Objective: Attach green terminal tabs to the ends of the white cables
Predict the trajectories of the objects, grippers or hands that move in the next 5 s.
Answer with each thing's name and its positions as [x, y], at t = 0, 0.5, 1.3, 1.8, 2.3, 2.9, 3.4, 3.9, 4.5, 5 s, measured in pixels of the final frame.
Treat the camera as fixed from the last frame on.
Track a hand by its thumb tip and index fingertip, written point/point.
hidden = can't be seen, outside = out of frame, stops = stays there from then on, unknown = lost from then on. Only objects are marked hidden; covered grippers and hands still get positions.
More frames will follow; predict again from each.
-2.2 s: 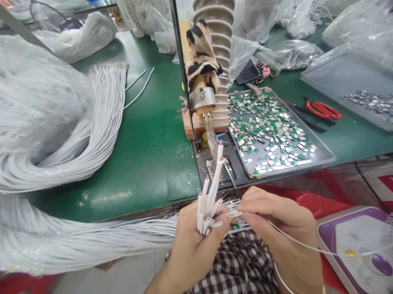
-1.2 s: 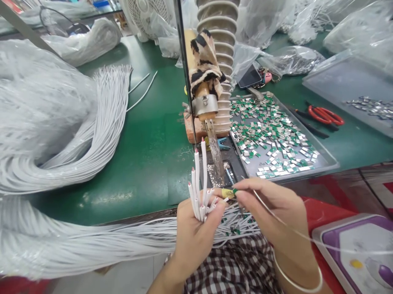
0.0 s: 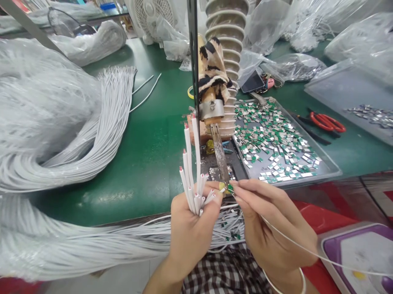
bunch of white cables: [195, 185] [206, 194] [190, 184] [188, 199] [205, 218] [198, 214] [196, 206] [200, 201] [201, 190] [198, 191]
solder wire: [289, 238] [290, 214] [286, 239] [293, 228] [304, 260] [314, 196] [304, 212] [289, 246] [293, 244] [290, 241]
green terminal tab: [230, 189] [231, 192] [223, 187] [237, 206] hidden hidden hidden hidden hidden hidden
green terminal tab: hidden hidden hidden hidden hidden [251, 165] [251, 180] [232, 198] [231, 191] [230, 193]
left hand: [216, 192]/[221, 206] [222, 199]/[226, 211] [217, 195]/[222, 205] [215, 204]/[227, 216] [225, 224]/[224, 233] [227, 223]/[229, 227] [217, 208]/[222, 219] [220, 203]/[229, 214] [218, 195]/[223, 210] [217, 196]/[220, 208]
right hand: [241, 200]/[234, 190] [238, 194]/[232, 198] [235, 201]/[232, 196] [241, 205]/[244, 210] [231, 224]/[228, 229] [250, 171]/[246, 173] [251, 174]/[248, 176] [234, 203]/[236, 204] [245, 204]/[240, 196] [242, 206]/[236, 199]

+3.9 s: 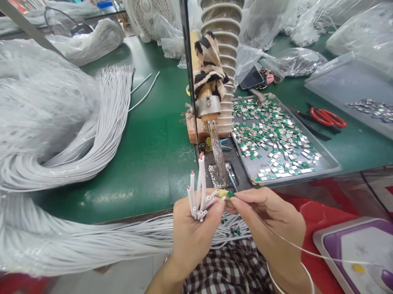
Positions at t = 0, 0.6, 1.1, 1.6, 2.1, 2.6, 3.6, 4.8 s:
bunch of white cables: [199, 198] [200, 187] [197, 188] [203, 186] [193, 181] [209, 195] [205, 215] [198, 187]
solder wire: [286, 240] [290, 238] [286, 235] [286, 227] [283, 236] [286, 229] [321, 182] [286, 233]
green terminal tab: [230, 194] [229, 188] [228, 190] [227, 188] [224, 183] [231, 196] hidden hidden
green terminal tab: hidden hidden hidden hidden hidden hidden [250, 158] [229, 186]
left hand: [219, 200]/[228, 210] [217, 192]/[221, 207] [215, 193]/[219, 205] [219, 193]/[221, 207] [218, 189]/[219, 201] [220, 201]/[227, 213] [230, 219]/[236, 220] [215, 190]/[223, 199]
right hand: [232, 200]/[234, 201] [243, 200]/[238, 192] [240, 202]/[233, 195] [241, 193]/[234, 182] [237, 195]/[230, 190] [240, 198]/[238, 197] [254, 154]/[255, 155] [240, 196]/[236, 185]

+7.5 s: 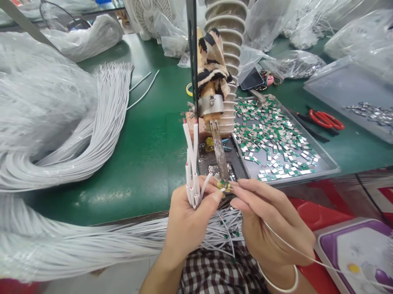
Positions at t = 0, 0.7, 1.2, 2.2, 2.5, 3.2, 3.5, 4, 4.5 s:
bunch of white cables: [193, 180] [174, 197] [218, 223] [213, 229] [197, 220] [201, 200] [201, 199] [201, 189] [196, 193]
solder wire: [287, 243] [299, 224] [335, 272] [344, 182] [331, 196] [286, 223] [294, 227] [292, 236] [290, 236]
green terminal tab: [224, 184] [242, 203] hidden hidden hidden hidden hidden hidden hidden
green terminal tab: hidden hidden hidden hidden [259, 161] [232, 195] [231, 197] [230, 188] [229, 193]
left hand: [219, 191]/[221, 205] [206, 202]/[220, 208] [235, 226]/[235, 241] [232, 227]/[242, 224] [218, 213]/[225, 220] [219, 200]/[230, 211] [220, 201]/[230, 213] [219, 192]/[227, 203] [216, 195]/[224, 207]
right hand: [239, 193]/[233, 191] [246, 205]/[247, 207] [242, 224]/[241, 227] [264, 169]/[265, 172] [262, 161]/[265, 165] [235, 202]/[237, 202] [238, 204]/[238, 203] [240, 196]/[237, 190] [235, 205]/[232, 195]

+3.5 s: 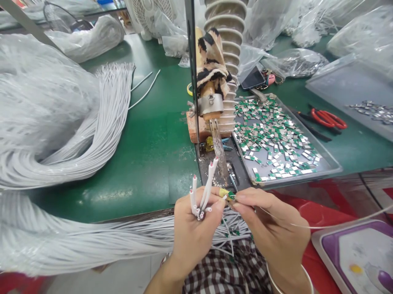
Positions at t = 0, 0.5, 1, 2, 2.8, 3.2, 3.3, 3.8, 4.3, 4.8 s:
bunch of white cables: [201, 198] [201, 187] [196, 191] [200, 179] [211, 197] [209, 211] [222, 218] [206, 220] [206, 214] [195, 206]
solder wire: [294, 225] [291, 234] [289, 234] [286, 242] [287, 229] [316, 261] [284, 278] [302, 258] [279, 228] [309, 182]
green terminal tab: [232, 195] [230, 187] [229, 192] [226, 183] [233, 196] hidden hidden hidden hidden hidden
left hand: [221, 200]/[230, 211] [219, 191]/[227, 201] [216, 193]/[224, 205] [219, 189]/[224, 200] [224, 204]/[230, 217] [220, 212]/[228, 225] [229, 221]/[226, 239] [225, 222]/[228, 234] [229, 221]/[229, 228] [217, 207]/[223, 213]
right hand: [238, 203]/[238, 201] [240, 194]/[237, 189] [235, 203]/[232, 194] [236, 195]/[233, 188] [241, 197]/[236, 191] [237, 224]/[238, 223] [228, 230]/[225, 229] [233, 223]/[228, 224] [235, 215]/[235, 231] [255, 164]/[253, 166]

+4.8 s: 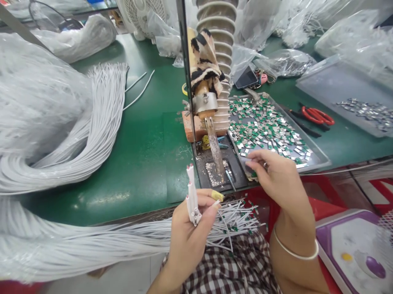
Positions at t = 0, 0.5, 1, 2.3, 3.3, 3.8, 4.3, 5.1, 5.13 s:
bunch of white cables: [193, 203] [198, 195] [194, 193] [202, 183] [196, 187] [181, 193] [205, 218] [193, 209] [193, 208]
solder wire: [301, 175] [278, 206] [282, 218] [280, 208] [281, 205] [285, 211] [291, 238] [306, 177] [307, 175]
green terminal tab: [247, 159] [227, 190] [227, 189] [226, 184] [223, 186] [239, 195] hidden hidden hidden
left hand: [214, 203]/[221, 209] [217, 193]/[227, 203] [217, 194]/[227, 202] [219, 191]/[224, 204] [218, 195]/[223, 203] [204, 196]/[219, 206] [235, 227]/[228, 233] [220, 212]/[225, 214] [218, 211]/[224, 212]
right hand: [250, 160]/[248, 163] [231, 193]/[231, 192] [235, 195]/[233, 186] [237, 188]/[229, 181] [247, 192]/[241, 177] [245, 197]/[249, 198] [233, 219]/[232, 223] [253, 162]/[248, 163] [254, 156]/[251, 157]

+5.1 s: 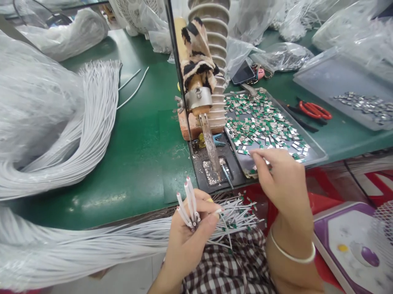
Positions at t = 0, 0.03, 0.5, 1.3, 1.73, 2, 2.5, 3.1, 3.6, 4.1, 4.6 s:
bunch of white cables: [190, 209] [190, 209] [188, 199] [193, 191] [192, 187] [188, 181] [185, 184] [195, 185] [185, 177] [190, 183] [153, 206]
solder wire: [304, 173] [305, 171] [296, 168] [268, 208] [291, 214] [279, 214] [277, 208] [277, 203] [278, 218] [282, 212] [281, 206]
green terminal tab: hidden hidden [251, 157] [225, 187] [224, 186] [223, 182] [221, 185] [222, 184] [216, 176] [219, 183] [238, 201]
left hand: [217, 212]/[223, 213] [215, 211]/[222, 212] [211, 198]/[216, 206] [216, 191]/[222, 198] [214, 189]/[220, 196] [214, 186]/[221, 192] [211, 188]/[216, 195] [217, 192]/[220, 200] [215, 185]/[215, 193] [216, 191]/[217, 200] [179, 196]/[194, 206]
right hand: [250, 159]/[245, 160] [251, 154]/[248, 154] [255, 154]/[254, 158] [235, 193]/[233, 185] [249, 195]/[239, 182] [235, 194]/[227, 185] [234, 196]/[226, 190] [239, 191]/[232, 179] [233, 193]/[226, 186] [237, 191]/[230, 183] [244, 198]/[244, 198]

